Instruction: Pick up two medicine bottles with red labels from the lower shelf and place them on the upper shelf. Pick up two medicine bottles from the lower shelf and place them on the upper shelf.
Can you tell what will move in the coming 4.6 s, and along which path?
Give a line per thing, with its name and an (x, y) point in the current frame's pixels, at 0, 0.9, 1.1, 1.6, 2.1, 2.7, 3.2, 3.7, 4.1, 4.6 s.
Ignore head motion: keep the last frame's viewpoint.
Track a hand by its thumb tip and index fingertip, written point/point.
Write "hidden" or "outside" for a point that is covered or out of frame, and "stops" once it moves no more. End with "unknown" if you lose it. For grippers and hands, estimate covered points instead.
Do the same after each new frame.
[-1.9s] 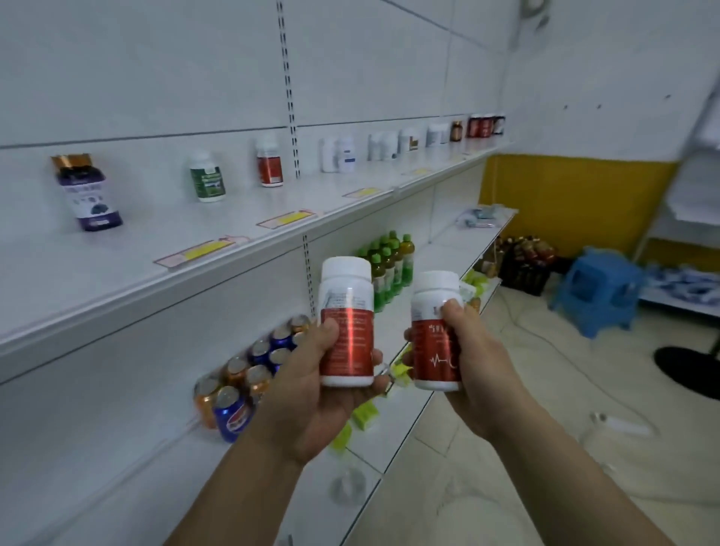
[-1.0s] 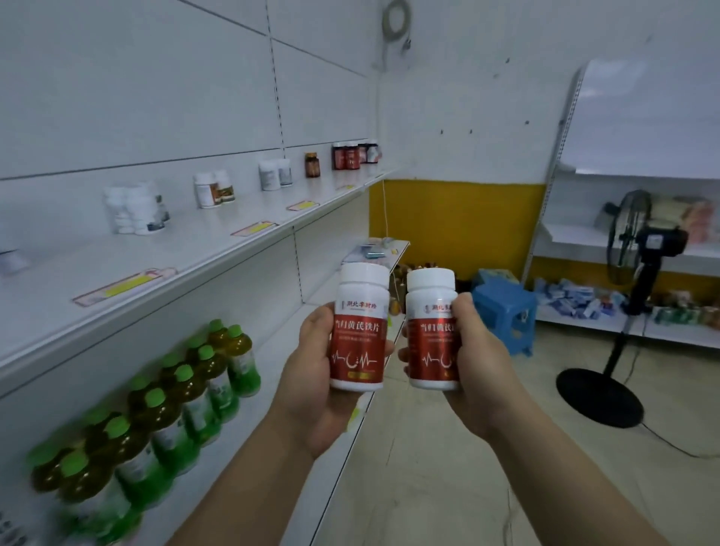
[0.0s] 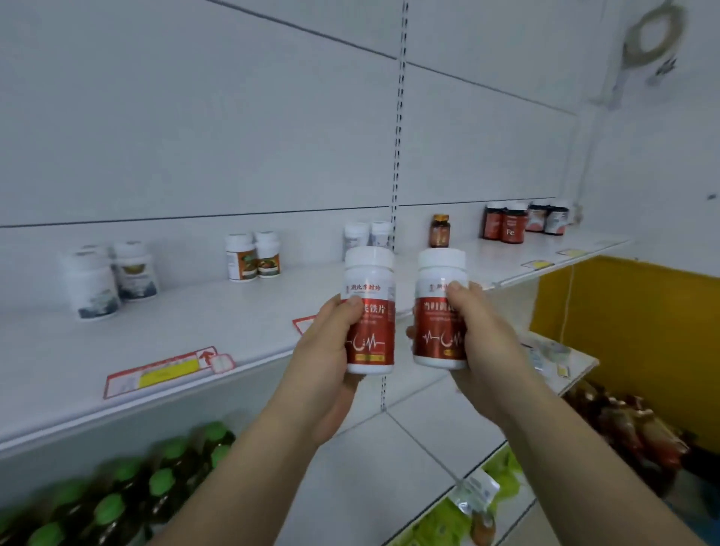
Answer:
white bottle with red label: (369, 310) (138, 356) outside hidden hidden outside outside outside hidden hidden
white bottle with red label: (441, 307) (267, 323) outside outside outside outside outside outside hidden hidden
left hand: (361, 300)/(376, 295) (119, 332)/(157, 319) outside unknown
right hand: (440, 285)/(429, 284) (257, 281)/(241, 273) outside outside outside outside outside outside unknown

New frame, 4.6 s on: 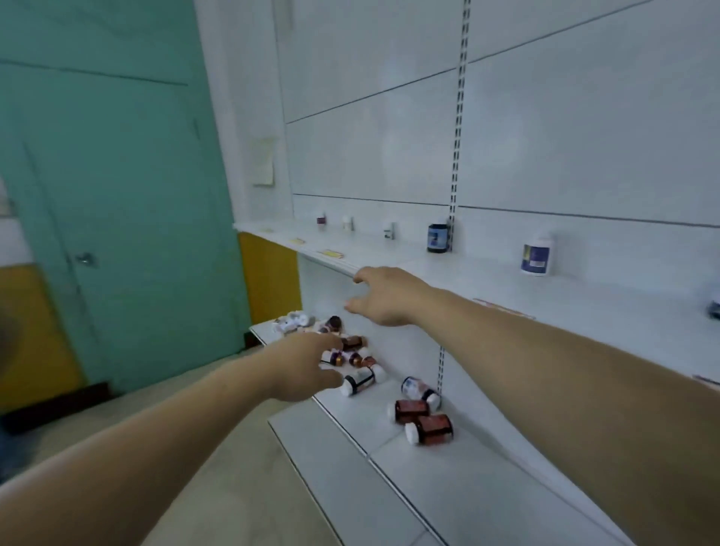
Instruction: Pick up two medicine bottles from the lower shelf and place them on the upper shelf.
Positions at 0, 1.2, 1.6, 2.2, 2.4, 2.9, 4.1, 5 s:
wide white bottle with grey print: hidden (286, 342) (286, 342) (282, 326) (269, 305) (224, 257) (319, 246) outside
brown bottle with light blue label: hidden (300, 349) (300, 349) (297, 330) (281, 305) (243, 260) (341, 268) hidden
left hand: (346, 374)/(345, 341) (264, 328)/(269, 321) (276, 334)/(285, 324) (282, 330)/(282, 329) (268, 302)/(274, 305) (220, 253)/(236, 257) (310, 237)/(334, 236) (579, 438)/outside
right hand: (343, 300)/(354, 274) (290, 324)/(302, 320) (294, 338)/(307, 334) (291, 336)/(299, 322) (276, 304)/(285, 296) (234, 257)/(249, 254) (330, 236)/(350, 252) unknown

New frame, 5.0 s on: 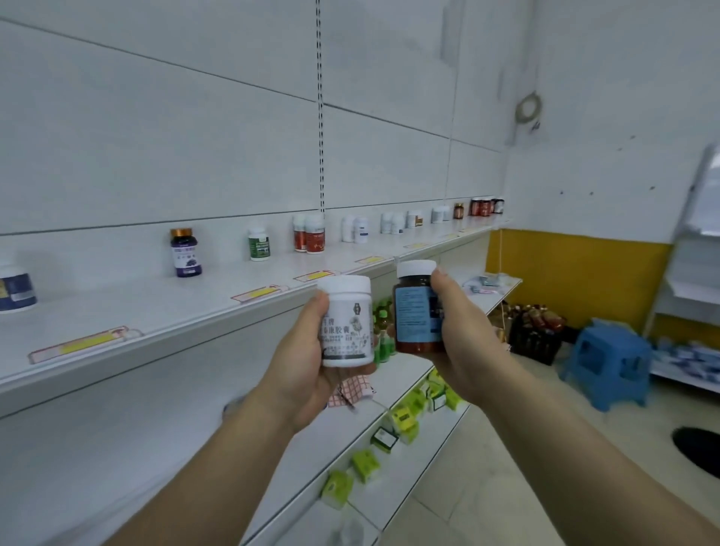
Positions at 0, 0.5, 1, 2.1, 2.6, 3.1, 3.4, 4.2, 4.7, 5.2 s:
wide white bottle with grey print: (345, 321) (380, 261) (442, 241) (437, 226) (443, 227) (458, 214) (465, 214) (451, 215) stops
brown bottle with light blue label: (419, 307) (429, 261) (475, 241) (450, 224) (449, 228) (468, 217) (473, 215) (465, 216) (465, 214) (451, 214)
left hand: (323, 292)/(362, 304) (368, 244)/(388, 252) (435, 229)/(446, 236) (434, 223)/(434, 219) (440, 227)/(440, 221) (460, 212)/(456, 208) (469, 214)/(459, 208) (454, 218)/(443, 208) (456, 219)/(443, 211) (448, 229)/(434, 222)
right hand: (428, 268)/(401, 284) (425, 249)/(418, 246) (484, 221)/(464, 230) (452, 212)/(449, 213) (449, 218)/(444, 218) (467, 209)/(467, 206) (473, 207)/(475, 205) (466, 215)/(462, 206) (465, 212)/(461, 203) (443, 213)/(435, 205)

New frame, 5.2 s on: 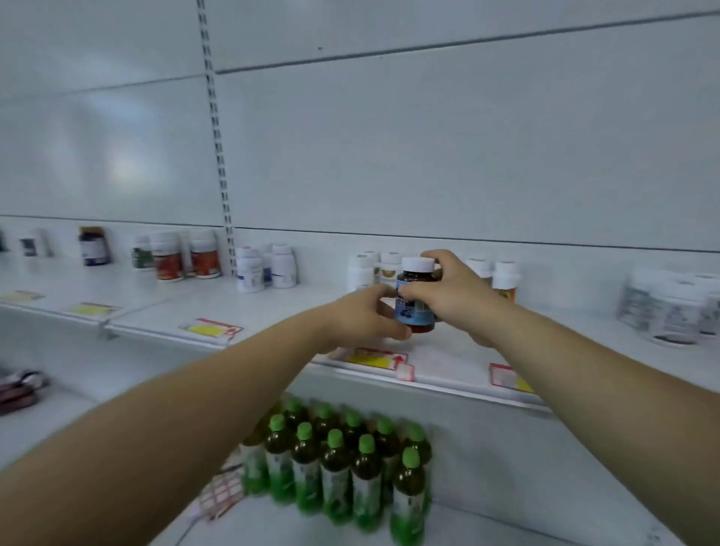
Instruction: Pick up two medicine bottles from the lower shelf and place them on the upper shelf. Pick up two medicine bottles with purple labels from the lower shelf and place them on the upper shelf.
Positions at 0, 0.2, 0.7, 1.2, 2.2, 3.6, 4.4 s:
brown bottle with light blue label: (416, 294) (253, 281) (60, 267) (4, 254) outside outside outside
left hand: (406, 337)/(402, 304) (239, 320)/(244, 285) (40, 298)/(52, 276) outside outside outside outside
right hand: (400, 285)/(414, 257) (231, 274)/(252, 248) (28, 260)/(59, 239) outside/(1, 234) outside outside outside

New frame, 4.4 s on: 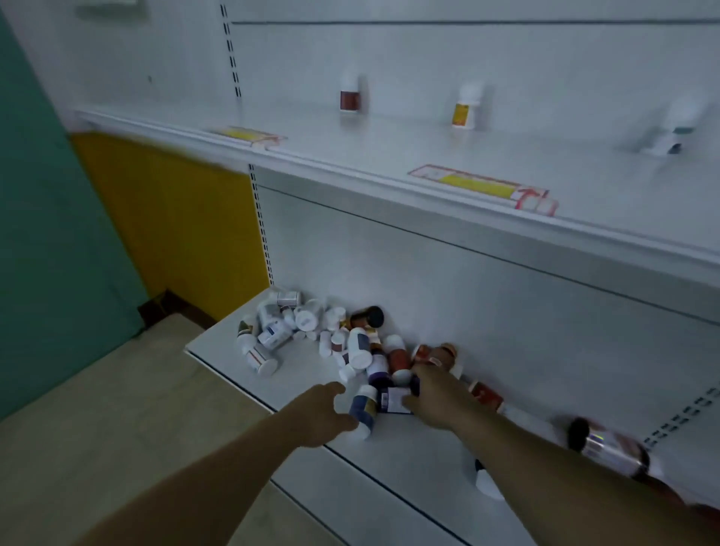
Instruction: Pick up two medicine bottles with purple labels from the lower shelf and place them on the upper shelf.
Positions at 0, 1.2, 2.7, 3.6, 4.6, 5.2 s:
white bottle with blue and gold label: (362, 410) (253, 325) hidden hidden hidden hidden
purple bottle with gold cap: (398, 400) (365, 367) hidden hidden hidden hidden
left hand: (360, 417)/(343, 382) (211, 378)/(276, 302) unknown
right hand: (399, 397)/(407, 378) (382, 342)/(384, 293) unknown

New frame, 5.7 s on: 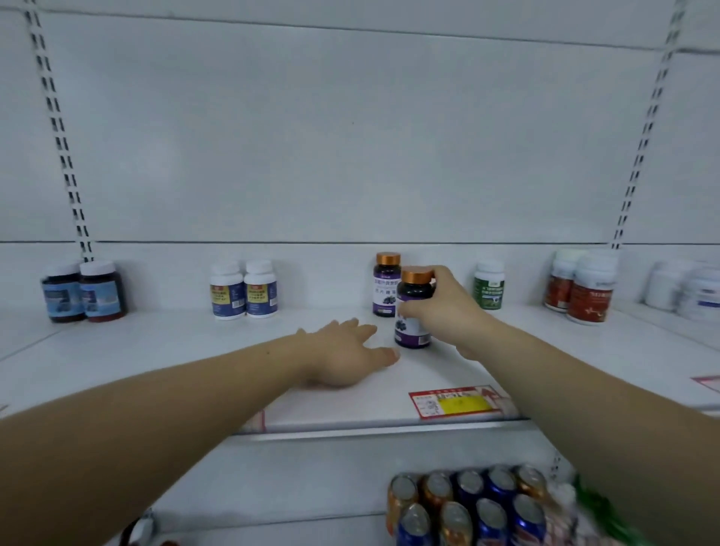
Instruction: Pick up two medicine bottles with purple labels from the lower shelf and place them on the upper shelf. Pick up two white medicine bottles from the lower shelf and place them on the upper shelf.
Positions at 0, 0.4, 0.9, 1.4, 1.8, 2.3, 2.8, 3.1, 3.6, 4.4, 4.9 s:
purple bottle with gold cap: (415, 307) (424, 294) (420, 283) (408, 305) hidden hidden hidden hidden hidden hidden hidden
left hand: (397, 350)/(375, 324) (400, 361)/(380, 332) (399, 360)/(381, 331) (254, 333)/(256, 302) outside unknown
right hand: (399, 306)/(413, 272) (410, 293)/(423, 265) (409, 293)/(421, 269) (319, 242)/(341, 210) outside outside outside outside outside outside outside

